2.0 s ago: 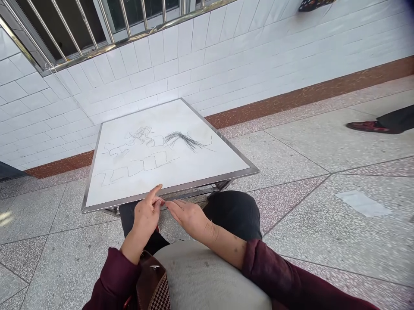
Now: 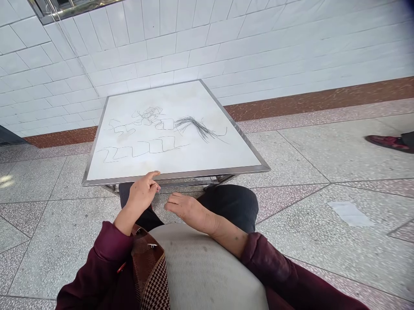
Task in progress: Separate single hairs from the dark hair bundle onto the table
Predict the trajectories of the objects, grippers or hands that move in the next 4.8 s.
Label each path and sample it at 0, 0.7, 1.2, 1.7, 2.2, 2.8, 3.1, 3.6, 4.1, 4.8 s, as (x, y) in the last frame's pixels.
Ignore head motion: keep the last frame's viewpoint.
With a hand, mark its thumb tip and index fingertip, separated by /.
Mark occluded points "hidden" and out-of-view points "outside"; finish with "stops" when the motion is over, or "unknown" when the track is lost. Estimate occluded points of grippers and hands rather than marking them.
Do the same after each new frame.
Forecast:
thin wire strand: (162, 196) (163, 195) (166, 197) (163, 192) (166, 193) (173, 185) (175, 183) (170, 193) (175, 186) (178, 193)
left hand: (154, 186)/(161, 174) (155, 185)/(162, 175) (160, 187)/(170, 178) (157, 183)/(162, 173) (159, 183)/(162, 172) (152, 172)/(153, 167) (171, 188)/(169, 181) (171, 182)/(167, 174) (172, 186)/(171, 179) (178, 197)/(180, 196)
right hand: (171, 206)/(166, 212) (173, 206)/(170, 208) (172, 210)/(172, 212) (179, 201)/(171, 200) (173, 199)/(171, 198) (175, 197)/(174, 201) (177, 193)/(176, 196) (182, 191)/(175, 195) (197, 180)/(184, 181) (176, 186)/(171, 185)

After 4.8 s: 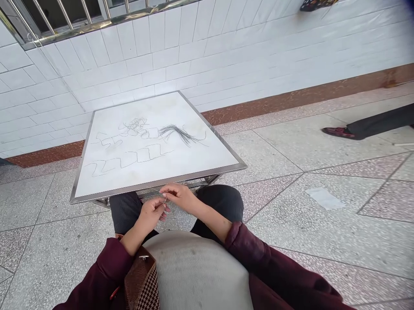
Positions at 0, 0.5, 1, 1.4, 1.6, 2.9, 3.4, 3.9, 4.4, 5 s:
thin wire strand: (166, 201) (170, 200) (171, 201) (163, 193) (159, 190) (156, 188) (155, 191) (157, 193) (145, 184) (107, 187)
left hand: (167, 205)/(169, 203) (172, 205)/(173, 207) (175, 206)/(175, 206) (163, 199)/(166, 197) (157, 198)/(160, 190) (157, 189)/(157, 182) (151, 186)/(151, 179) (153, 188)/(153, 180) (145, 191)/(148, 182) (111, 191)/(114, 186)
right hand: (164, 194)/(160, 193) (169, 191)/(161, 191) (171, 190)/(164, 189) (169, 197)/(166, 193) (167, 205)/(163, 200) (165, 196)/(162, 202) (164, 201)/(160, 201) (166, 201)/(164, 202) (164, 200)/(162, 201) (166, 196)/(164, 197)

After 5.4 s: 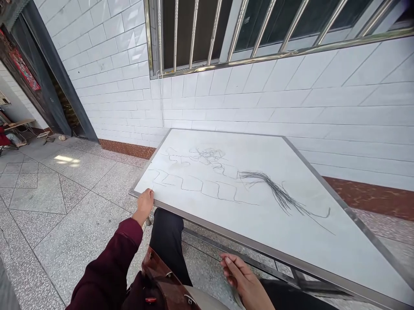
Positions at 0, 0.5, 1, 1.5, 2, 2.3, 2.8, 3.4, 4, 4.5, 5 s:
thin wire strand: (149, 187) (150, 186) (152, 195) (152, 192) (148, 189) stops
left hand: (152, 192)/(154, 194) (149, 189)/(149, 187) (175, 232)/(179, 230) (157, 206)/(157, 196) (153, 201)/(152, 192) (165, 217)/(168, 209) (184, 228)/(187, 225) (185, 224)/(188, 226) (186, 224)/(190, 226) stops
right hand: (224, 255)/(223, 260) (221, 254)/(220, 258) (216, 257)/(217, 264) (217, 262)/(219, 267) (216, 261)/(217, 265) (215, 262)/(213, 264) (228, 258)/(225, 260) (279, 195)/(274, 189) (300, 196)/(294, 191) (307, 195)/(303, 198) (297, 189)/(294, 190)

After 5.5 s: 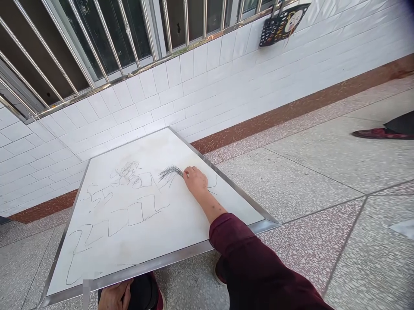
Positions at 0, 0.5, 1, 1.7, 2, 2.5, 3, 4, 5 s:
thin wire strand: hidden (184, 174) (186, 179) (190, 183) (187, 184) (183, 187) (172, 210) (160, 265) (158, 286)
left hand: (128, 286)/(135, 279) (128, 286)/(135, 281) (127, 286)/(133, 282) (127, 284)/(133, 282) (129, 283)/(134, 279) (134, 293)/(140, 289) (143, 271)/(146, 252) (135, 263)/(135, 243) (148, 307)/(144, 269)
right hand: (186, 173)/(185, 174) (186, 173)/(185, 173) (188, 180)/(188, 184) (192, 188)/(191, 186) (190, 187)/(186, 184) (186, 188)/(184, 188) (173, 208)/(175, 207) (164, 252)/(162, 247) (163, 275)/(156, 267)

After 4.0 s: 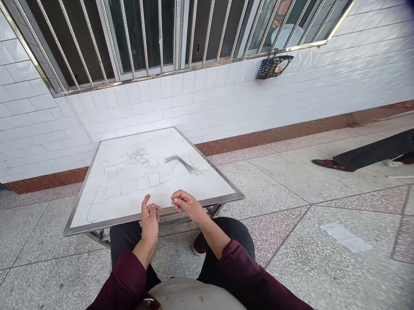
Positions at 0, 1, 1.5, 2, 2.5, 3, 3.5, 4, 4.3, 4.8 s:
thin wire strand: (169, 206) (171, 210) (178, 228) (180, 228) (185, 230) (175, 221) (163, 224) (176, 220) (166, 225) (164, 226)
left hand: (153, 202)/(150, 195) (164, 220)/(158, 206) (177, 234)/(179, 225) (182, 244)/(187, 250) (187, 251)/(194, 261) (155, 225)/(160, 227) (152, 225)/(156, 217) (139, 219)/(140, 208) (151, 226)/(153, 211) (146, 229)/(149, 214)
right hand: (174, 197)/(171, 196) (179, 198)/(171, 199) (176, 210)/(171, 208) (177, 211)/(173, 211) (183, 208)/(180, 209) (184, 212)/(179, 211) (170, 225)/(165, 224) (178, 216)/(173, 216) (173, 225)/(166, 224) (174, 223)/(168, 223)

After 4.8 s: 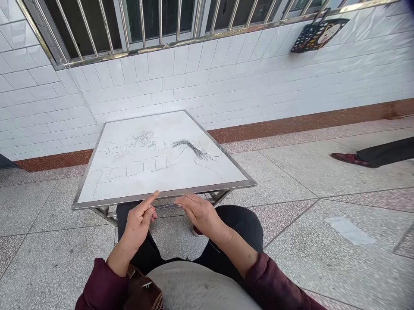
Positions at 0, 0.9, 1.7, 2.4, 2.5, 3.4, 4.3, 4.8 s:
thin wire strand: (172, 205) (173, 204) (172, 207) (160, 213) (159, 215) (155, 227) (158, 226) (159, 222)
left hand: (154, 207)/(157, 193) (165, 203)/(169, 184) (164, 203)/(170, 188) (149, 200)/(153, 186) (147, 200)/(151, 186) (149, 206)/(155, 193) (155, 210)/(161, 198) (152, 208)/(155, 197)
right hand: (182, 202)/(176, 203) (176, 206)/(175, 206) (172, 207)/(173, 207) (164, 225)/(164, 224) (164, 227)/(163, 229) (162, 238)/(159, 243) (164, 237)/(166, 242) (165, 233)/(164, 232)

